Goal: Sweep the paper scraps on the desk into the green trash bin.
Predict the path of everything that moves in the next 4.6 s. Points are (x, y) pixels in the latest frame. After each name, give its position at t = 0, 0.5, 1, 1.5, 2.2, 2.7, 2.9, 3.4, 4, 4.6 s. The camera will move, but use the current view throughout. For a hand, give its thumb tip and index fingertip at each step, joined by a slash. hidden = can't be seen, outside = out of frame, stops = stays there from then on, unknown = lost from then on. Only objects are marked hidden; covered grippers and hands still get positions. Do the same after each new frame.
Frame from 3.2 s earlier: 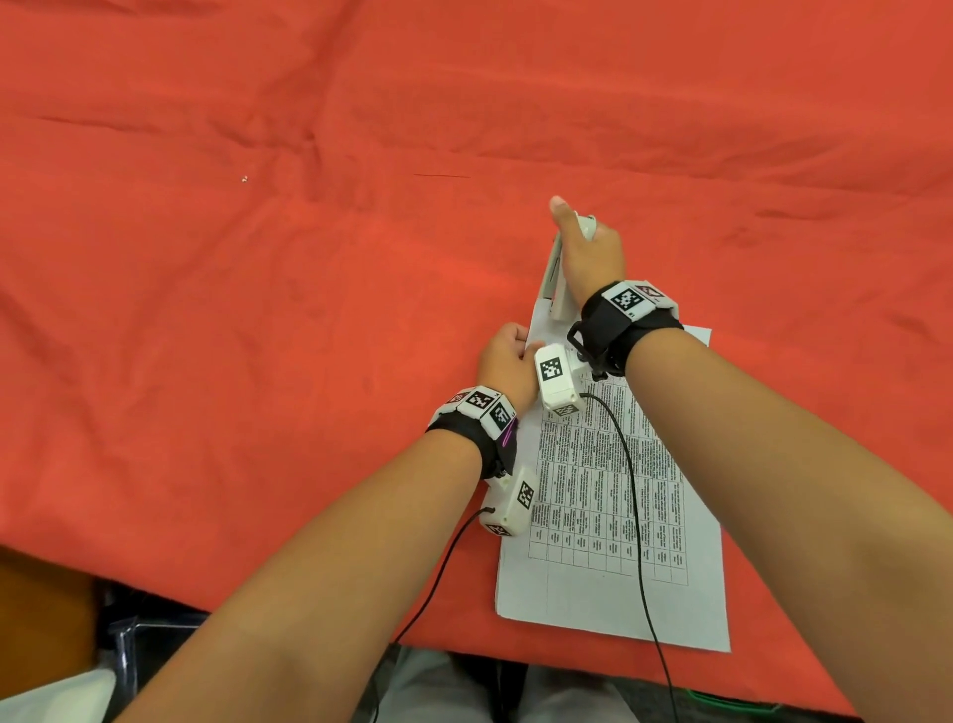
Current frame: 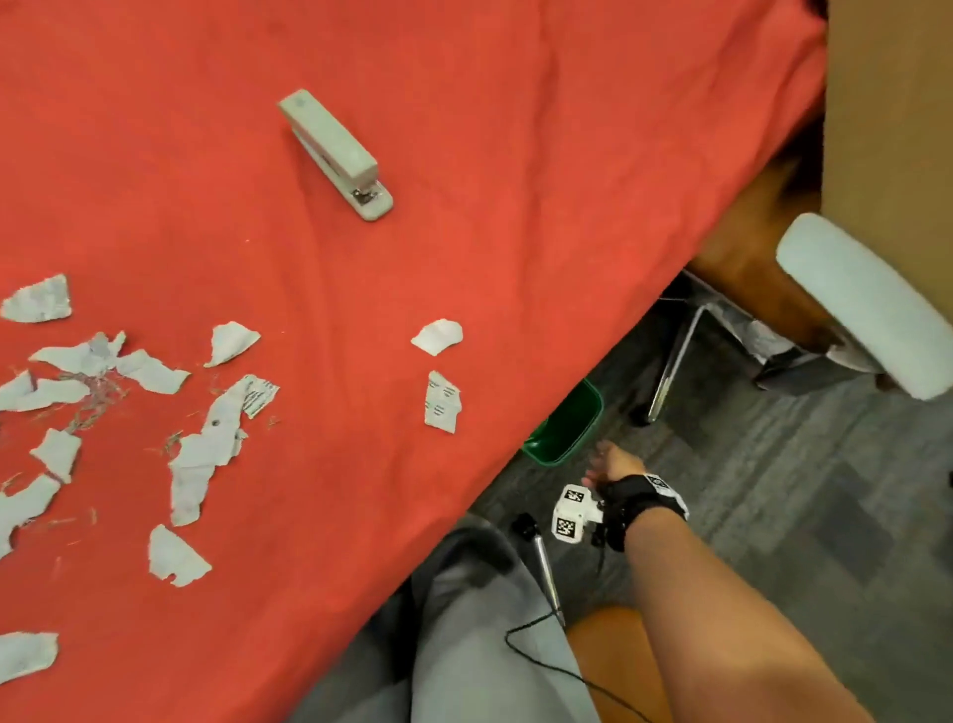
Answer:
green trash bin: (563, 422) hidden hidden hidden (451, 599) (458, 585) (453, 579) (435, 588) (462, 584) (448, 577)
torn paper scrap: (25, 654) (25, 654) (25, 654) (25, 654) (65, 619) (338, 577) hidden hidden hidden hidden
torn paper scrap: (176, 556) (176, 556) (176, 556) (176, 556) (176, 556) (357, 582) hidden hidden hidden hidden
long torn paper scraps: (205, 450) (205, 450) (205, 450) (205, 450) (205, 450) (205, 450) (205, 450) (236, 435) hidden hidden
torn paper scrap: (438, 335) (438, 335) (438, 335) (438, 335) (438, 335) (438, 335) (438, 335) (438, 335) (438, 335) (465, 323)
printed paper scrap: (442, 402) (442, 402) (442, 402) (442, 402) (442, 402) (442, 402) (442, 402) (442, 402) (442, 402) (461, 378)

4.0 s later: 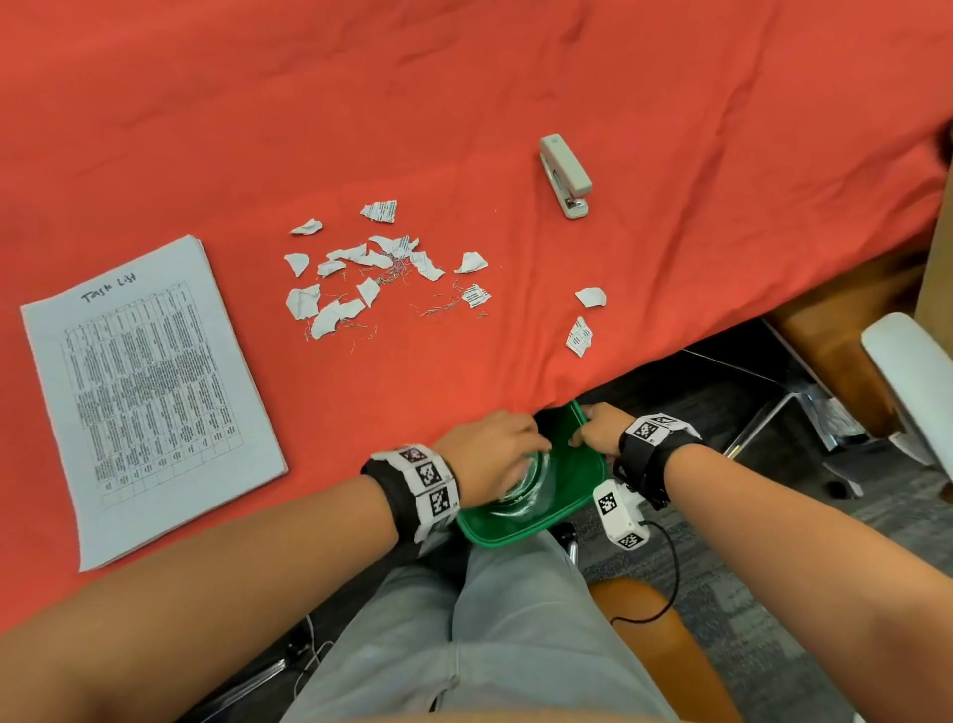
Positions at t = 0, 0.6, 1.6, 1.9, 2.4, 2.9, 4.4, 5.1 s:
bunch of torn paper scraps: (354, 268) (354, 268) (354, 268) (354, 268) (354, 268) (354, 265) (440, 330) (479, 344)
torn paper scrap: (591, 297) (590, 318) hidden hidden hidden hidden hidden hidden
printed paper scrap: (579, 337) (573, 357) hidden hidden hidden hidden hidden hidden
printed paper scrap: (475, 295) (475, 295) (499, 318) (528, 396) stops
torn paper scrap: (472, 262) (472, 262) (472, 262) (472, 262) (516, 362) (516, 372) stops
left hand: (527, 455)/(551, 437) (567, 344)/(597, 314) (503, 355)/(486, 304) (514, 367)/(512, 328) (504, 383)/(509, 352) (388, 333)/(371, 295) (426, 276)/(423, 238) (450, 388)/(474, 359)
right hand: (570, 445)/(564, 432) (587, 440)/(577, 426) (579, 439)/(579, 425) (578, 437)/(579, 427) (578, 437)/(581, 423) (576, 433)/(586, 424) (574, 433)/(587, 421) (576, 444)/(577, 419)

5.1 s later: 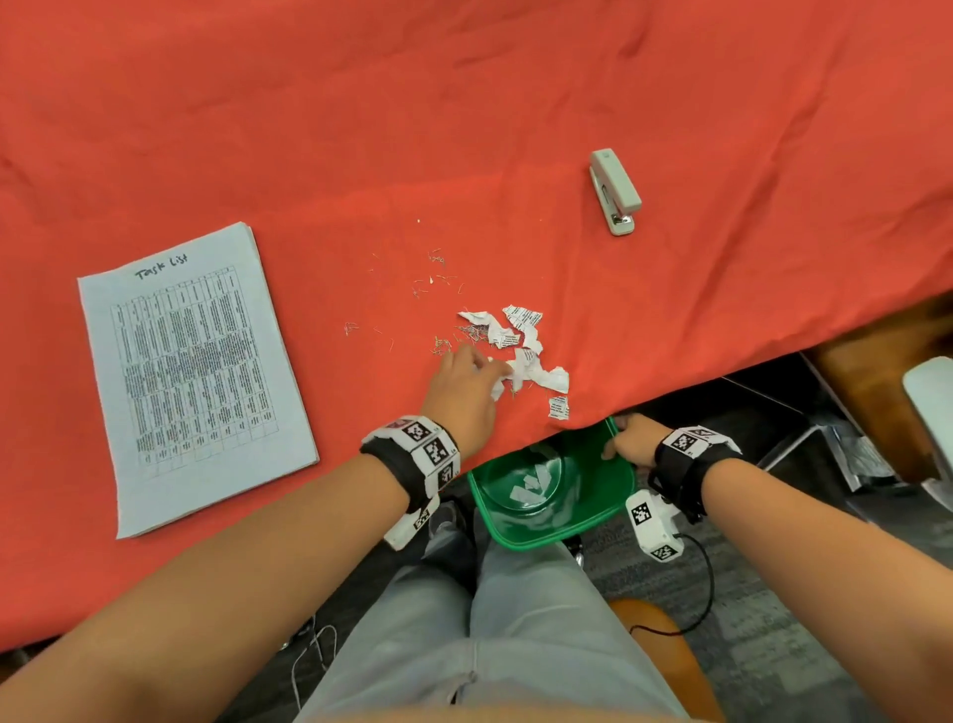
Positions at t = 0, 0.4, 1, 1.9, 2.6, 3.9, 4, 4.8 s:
bunch of torn paper scraps: (514, 352) (526, 361) (507, 332) (521, 337) (532, 352) (535, 491) stops
left hand: (483, 394)/(508, 367) (525, 405)/(547, 371) (557, 424)/(573, 405) (506, 372)/(515, 331) (537, 366)/(551, 333) (555, 482)/(567, 419) (515, 413)/(506, 351) (560, 479)/(555, 408)
right hand: (600, 459)/(602, 434) (608, 469)/(599, 457) (609, 478)/(597, 467) (608, 476)/(598, 466) stops

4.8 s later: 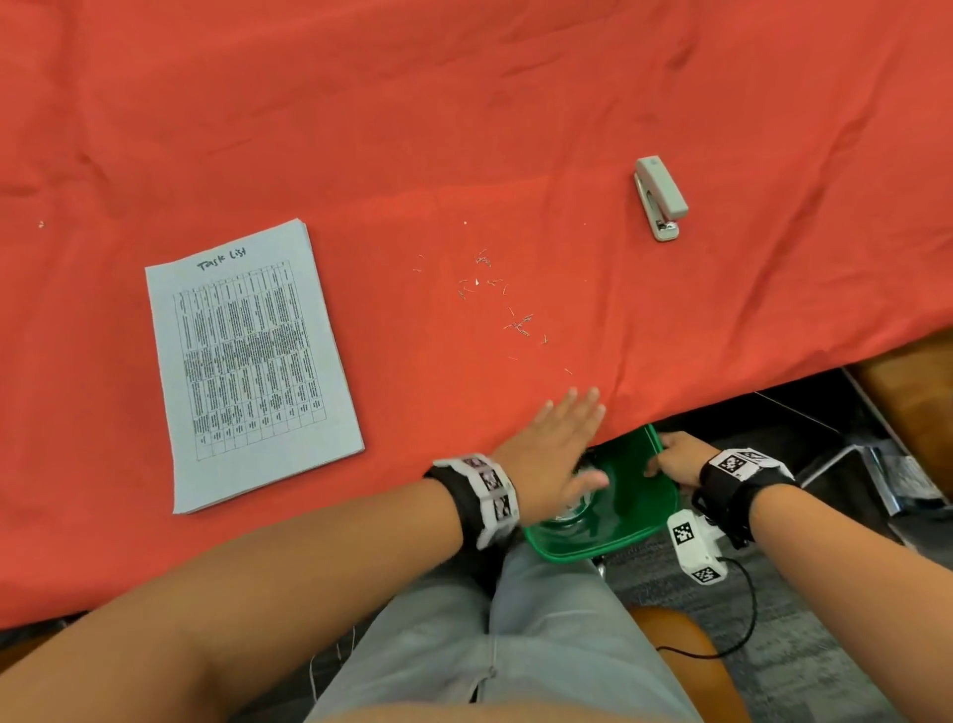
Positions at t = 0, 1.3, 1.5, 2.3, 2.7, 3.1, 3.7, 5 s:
loose metal staples: (514, 321) (514, 321) (555, 363) (574, 399) (548, 386) (565, 404) (555, 396) hidden
left hand: (604, 478)/(599, 408) (499, 306)/(474, 253) (543, 405)/(550, 339) (558, 431)/(573, 365) (554, 299)/(543, 248) (588, 445)/(589, 377) (614, 477)/(615, 416) (589, 493)/(600, 427)

